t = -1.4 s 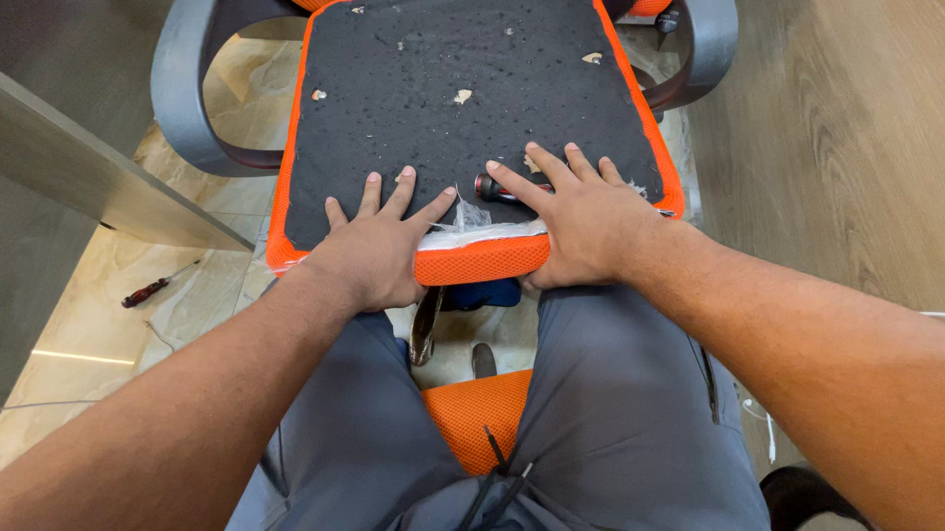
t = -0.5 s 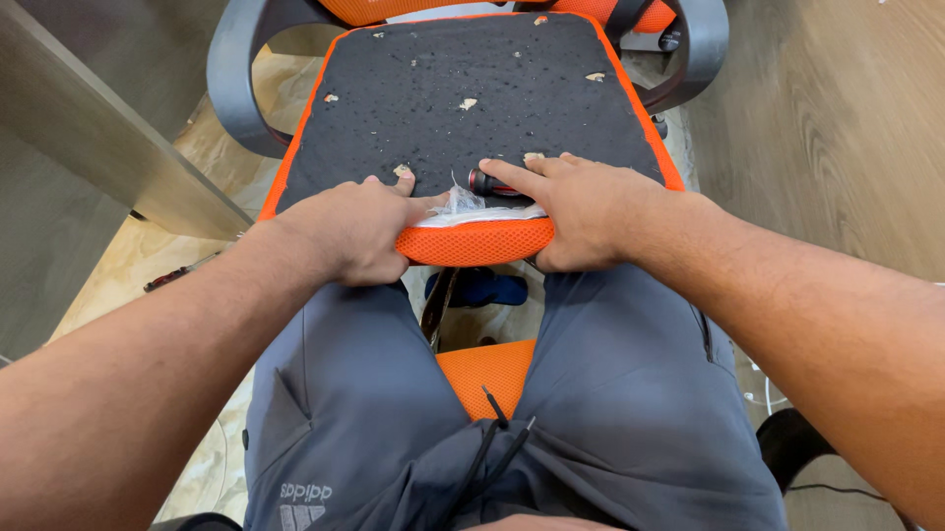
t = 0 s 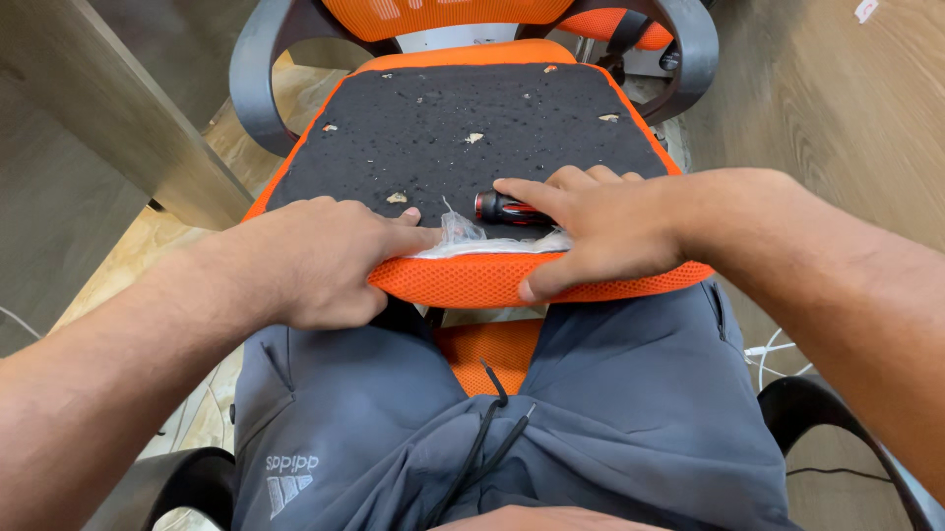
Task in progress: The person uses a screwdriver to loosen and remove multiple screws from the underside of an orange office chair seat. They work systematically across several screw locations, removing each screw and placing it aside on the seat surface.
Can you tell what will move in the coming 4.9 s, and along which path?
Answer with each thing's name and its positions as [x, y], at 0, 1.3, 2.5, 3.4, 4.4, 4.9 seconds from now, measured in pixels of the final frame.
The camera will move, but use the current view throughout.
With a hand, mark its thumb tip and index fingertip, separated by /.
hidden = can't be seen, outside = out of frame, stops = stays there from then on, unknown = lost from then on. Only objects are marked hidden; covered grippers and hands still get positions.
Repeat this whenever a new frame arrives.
large red and black screwdriver: [529, 212] [553, 146] [550, 119] [544, 122] [606, 87] [604, 87]
black screw: hidden hidden [547, 161] [518, 147] [562, 164] [571, 170]
left hand: [367, 299]/[434, 238] [488, 189]/[476, 144] [540, 178]/[498, 160] [516, 136]/[510, 129] [573, 169]/[564, 163] [578, 182]/[566, 177]
right hand: [534, 299]/[508, 181] [536, 161]/[534, 146] [538, 109]/[536, 110] [544, 97]/[538, 87] [590, 83]/[594, 55] [582, 83]/[589, 61]

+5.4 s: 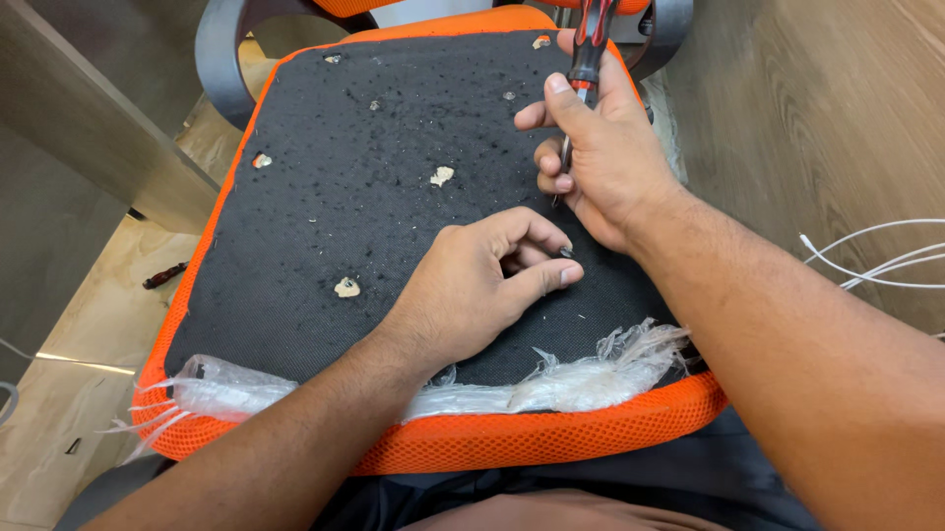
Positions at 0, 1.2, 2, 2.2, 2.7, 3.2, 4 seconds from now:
large red and black screwdriver: [583, 83] [566, 112] [545, 121] [538, 127] [537, 134] [521, 142] [525, 140]
black screw: [564, 254] [536, 242] hidden hidden hidden hidden hidden
left hand: [573, 274]/[562, 258] [541, 262]/[520, 249] [540, 264]/[509, 255] [541, 262]/[510, 250] [538, 264]/[504, 246] [539, 265]/[507, 246] [536, 264]/[477, 195]
right hand: [554, 82]/[563, 41] [598, 88]/[547, 96] [543, 134]/[528, 111] [531, 154]/[523, 114] [532, 178]/[506, 165] [525, 189]/[509, 176] [521, 209]/[503, 191]

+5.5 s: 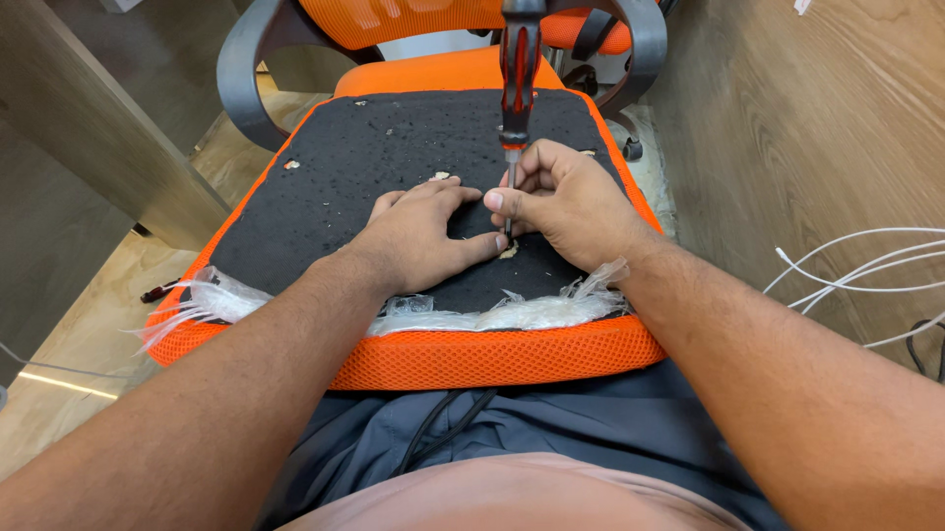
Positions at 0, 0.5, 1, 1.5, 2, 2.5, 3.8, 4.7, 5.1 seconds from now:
left hand: [506, 246]/[475, 198] [495, 242]/[472, 197] [496, 244]/[473, 195] [497, 244]/[475, 195] [495, 248]/[475, 194] [495, 244]/[478, 195] [495, 244]/[470, 197] [515, 247]/[491, 243] [514, 244]/[497, 247]
right hand: [493, 194]/[505, 189] [499, 186]/[497, 185] [500, 186]/[499, 185] [504, 186]/[498, 186] [512, 188]/[506, 181] [506, 189]/[500, 181] [504, 180]/[491, 183] [495, 189]/[502, 192] [522, 148]/[491, 153]

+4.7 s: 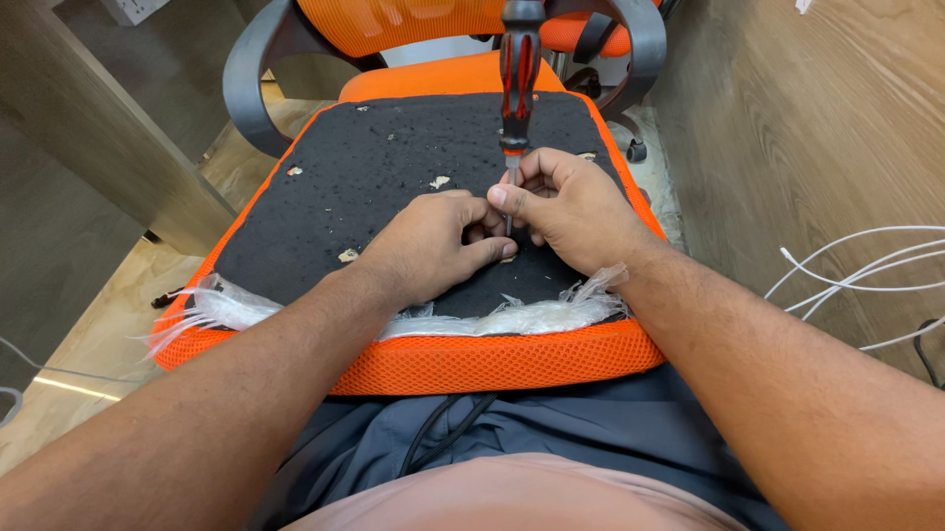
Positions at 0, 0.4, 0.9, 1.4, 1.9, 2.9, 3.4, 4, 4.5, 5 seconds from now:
left hand: [514, 251]/[491, 247] [513, 248]/[496, 251] [509, 251]/[495, 250] [510, 252]/[489, 250] [501, 250]/[476, 209] [489, 246]/[471, 211] [488, 253]/[473, 215] [505, 263]/[475, 221] [511, 259]/[481, 230] [512, 261]/[478, 232]
right hand: [494, 193]/[501, 196] [519, 152]/[489, 158] [496, 141]/[509, 130] [513, 159]/[522, 138] [496, 201]/[495, 193] [502, 196]/[502, 192] [505, 197]/[501, 192] [503, 196]/[513, 195] [505, 191]/[501, 188] [505, 195]/[508, 191]

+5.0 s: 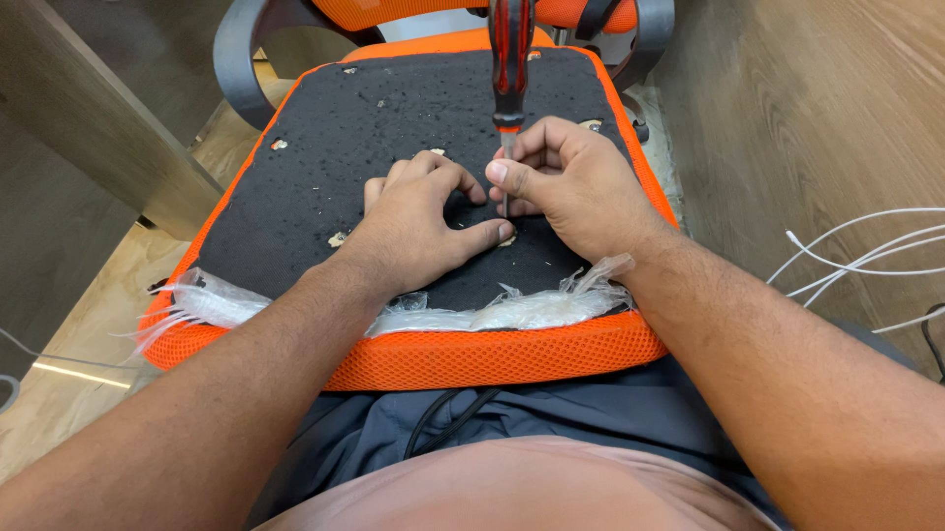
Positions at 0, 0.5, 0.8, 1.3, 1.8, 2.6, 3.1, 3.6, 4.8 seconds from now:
large red and black screwdriver: [508, 118] [514, 116] [508, 113] [503, 117] [506, 119] [514, 115] [504, 120] [508, 117] [536, 119]
right hand: [499, 169]/[503, 165] [500, 166]/[510, 161] [505, 163]/[489, 162] [504, 163]/[483, 162] [500, 169]/[480, 168] [496, 167]/[490, 165] [497, 165]/[482, 170] [497, 173]/[499, 170] [498, 166]/[507, 166]

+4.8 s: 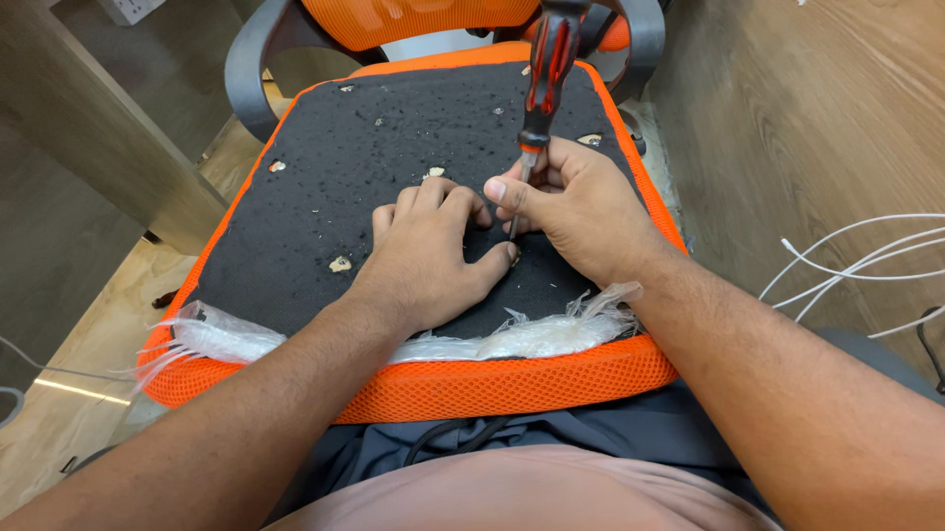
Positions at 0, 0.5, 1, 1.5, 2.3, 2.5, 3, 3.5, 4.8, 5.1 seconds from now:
large red and black screwdriver: [533, 139] [516, 133] [517, 132] [522, 134] [510, 133] [500, 131] [514, 129] [510, 128] [519, 130] [505, 131]
left hand: [507, 260]/[478, 224] [499, 250]/[473, 226] [495, 250]/[475, 223] [498, 249]/[466, 201] [502, 248]/[478, 192] [500, 246]/[473, 193] [499, 247]/[470, 194] [496, 245]/[473, 192] [497, 250]/[472, 197] [497, 250]/[480, 194]
right hand: [496, 186]/[505, 186] [494, 186]/[508, 189] [499, 185]/[512, 183] [498, 187]/[513, 183] [501, 196]/[484, 187] [490, 201]/[489, 190] [495, 198]/[495, 187] [501, 188]/[490, 185] [506, 184]/[505, 189] [506, 180]/[485, 184]

